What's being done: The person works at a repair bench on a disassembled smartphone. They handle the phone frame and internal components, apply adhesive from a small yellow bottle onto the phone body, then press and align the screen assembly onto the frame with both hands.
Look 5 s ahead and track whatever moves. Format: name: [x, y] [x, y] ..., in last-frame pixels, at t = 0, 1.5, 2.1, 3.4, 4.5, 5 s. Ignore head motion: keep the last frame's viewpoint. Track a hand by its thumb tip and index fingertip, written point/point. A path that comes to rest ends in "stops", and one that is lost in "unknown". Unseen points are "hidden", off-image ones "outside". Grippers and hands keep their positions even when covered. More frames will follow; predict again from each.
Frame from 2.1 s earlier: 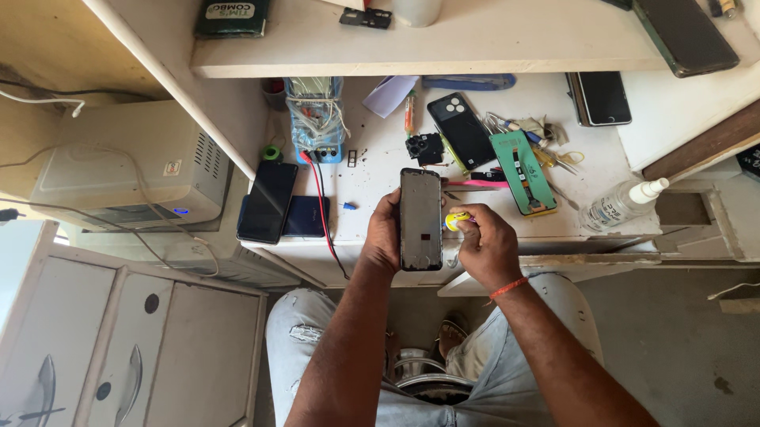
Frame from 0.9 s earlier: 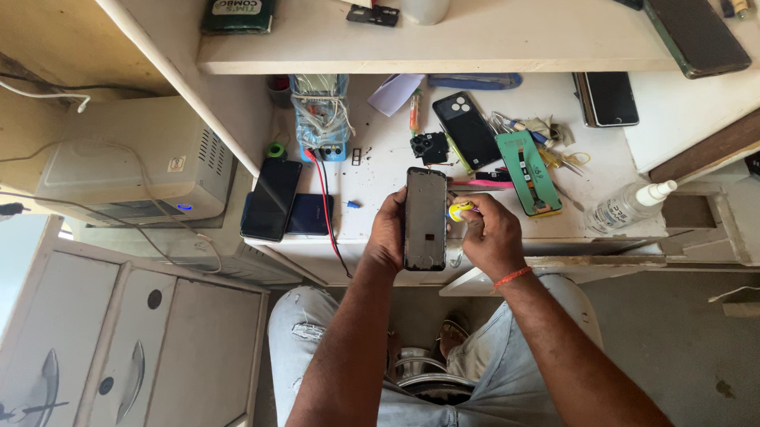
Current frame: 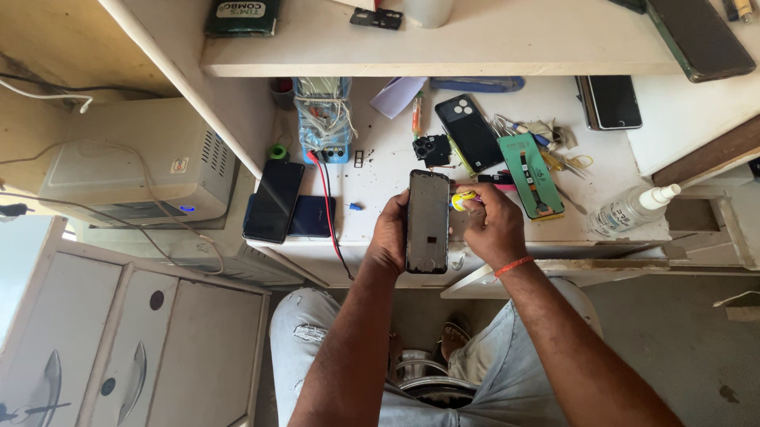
yellow adhesive tube: [463, 200] [462, 176] [462, 171] [483, 152] [431, 163] [438, 163]
right hand: [475, 204]/[463, 190] [470, 175]/[463, 164] [467, 170]/[462, 161] [488, 146]/[484, 143] [435, 160]/[427, 153] [445, 162]/[435, 153]

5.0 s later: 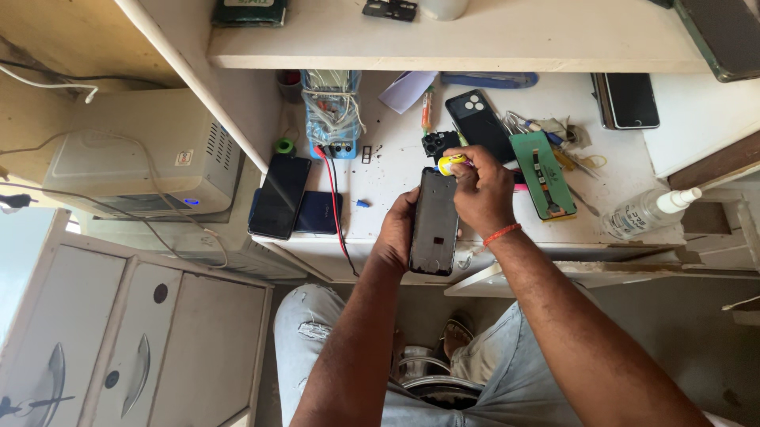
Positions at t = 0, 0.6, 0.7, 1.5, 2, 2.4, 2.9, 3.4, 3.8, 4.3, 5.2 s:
yellow adhesive tube: [452, 165] [452, 164] [452, 163] [478, 158] [468, 166] [466, 165] [469, 167] [472, 168] [475, 167] [498, 168] [496, 205]
right hand: [460, 164]/[450, 155] [459, 163]/[451, 153] [459, 161]/[450, 152] [484, 159]/[479, 150] [474, 165]/[467, 157] [471, 164]/[465, 156] [475, 165]/[468, 157] [480, 167]/[472, 158] [484, 168]/[476, 157] [502, 166]/[500, 156] [501, 195]/[503, 194]

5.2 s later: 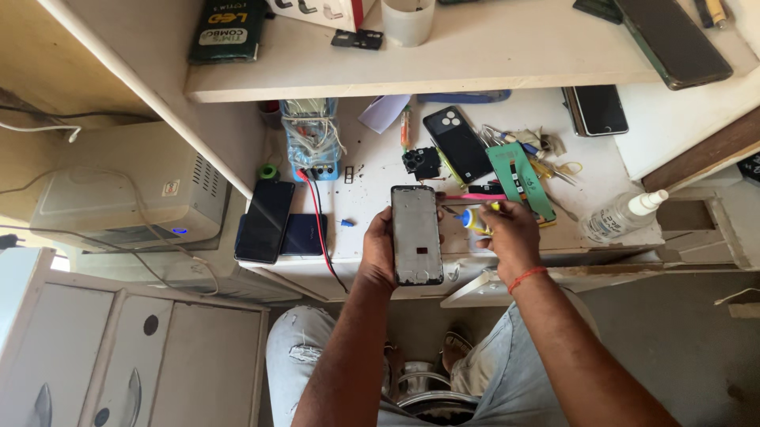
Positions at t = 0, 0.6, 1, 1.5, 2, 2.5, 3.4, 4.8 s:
gray phone frame: [417, 235] [413, 236] [401, 226] [418, 226] [418, 232] stops
small blue cap: [347, 222] [347, 222] [347, 222] [347, 222] hidden hidden [435, 191] [432, 195]
left hand: [391, 208]/[428, 201] [386, 211]/[420, 203] [369, 194]/[390, 189] [393, 183]/[374, 186] [356, 231]/[366, 208] [360, 214]/[363, 207] [436, 199]/[440, 192] [432, 200]/[435, 195]

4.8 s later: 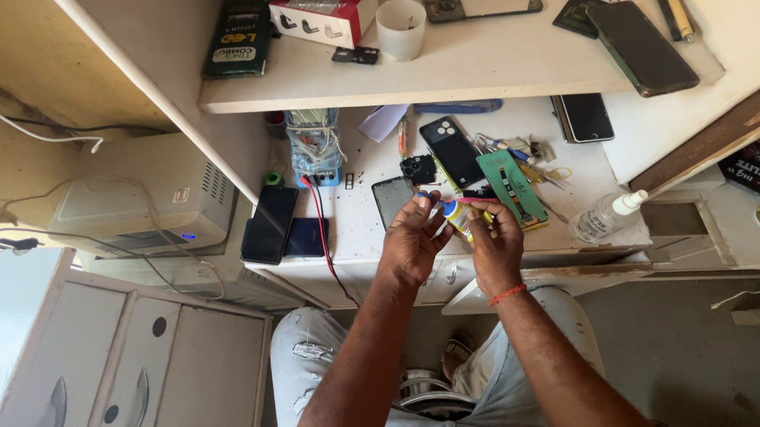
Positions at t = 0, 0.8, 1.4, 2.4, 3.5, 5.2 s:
yellow adhesive tube: [463, 219] [463, 221] [462, 220] [454, 226] [438, 220] [334, 203]
small blue cap: [424, 196] [424, 197] [423, 196] [439, 213] [419, 201] [320, 193]
left hand: [423, 200]/[427, 196] [423, 203]/[428, 197] [423, 202]/[427, 197] [426, 205]/[438, 205] [423, 201]/[426, 203] [344, 198]/[316, 176]
right hand: [472, 214]/[474, 207] [471, 216]/[476, 210] [471, 216]/[474, 209] [458, 220]/[460, 215] [452, 223]/[447, 214] unknown

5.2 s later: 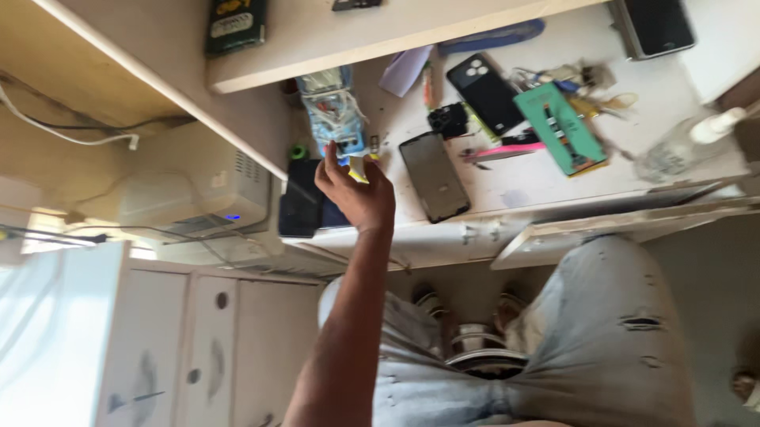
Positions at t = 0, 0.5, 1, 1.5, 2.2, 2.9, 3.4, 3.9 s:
green-backed phone screen assembly: [559, 128] [559, 128] [559, 128] [551, 122] [591, 94] [506, 193] [547, 174] [511, 140]
left hand: [364, 163]/[330, 143] [401, 177]/[399, 157] [403, 176]/[401, 157] [397, 183]/[395, 159] [388, 166]/[390, 161] [474, 181]/[476, 170] [433, 178]/[432, 168] [386, 160]/[389, 160]

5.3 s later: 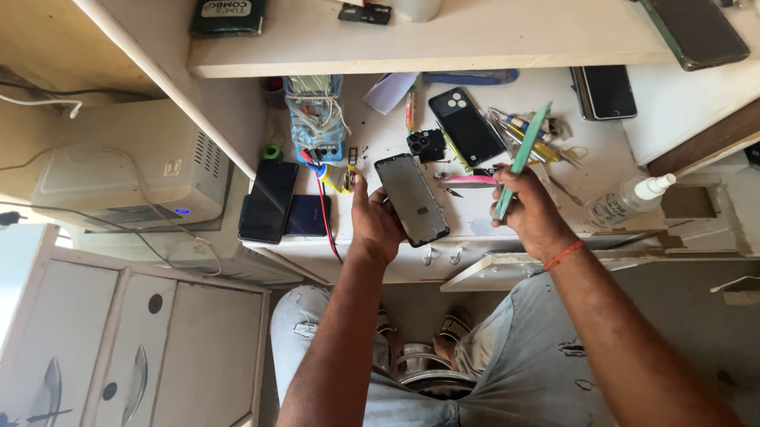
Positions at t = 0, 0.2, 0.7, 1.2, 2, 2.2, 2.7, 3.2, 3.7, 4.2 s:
gray phone frame: [412, 200] [414, 202] [402, 202] [404, 198] [418, 187] [417, 187] [416, 196] [416, 198] [418, 194] [428, 198]
green-backed phone screen assembly: [521, 163] [504, 170] [462, 199] [455, 198] [452, 172] [450, 175] [440, 177] stops
left hand: [358, 179]/[400, 183] [358, 178]/[401, 183] [353, 179]/[398, 183] [352, 176]/[406, 176] [372, 160]/[430, 165] [373, 161]/[430, 164] [383, 160]/[428, 162] [387, 162]/[428, 163] [405, 167]/[430, 167] [433, 185]/[429, 173]
right hand: [510, 177]/[499, 180] [488, 193]/[489, 190] [445, 225]/[463, 204] [439, 231]/[463, 201] [437, 209]/[460, 187] [436, 211]/[460, 191] [430, 218]/[468, 186] [431, 221]/[468, 186] [434, 222]/[462, 185] [438, 227]/[466, 190]

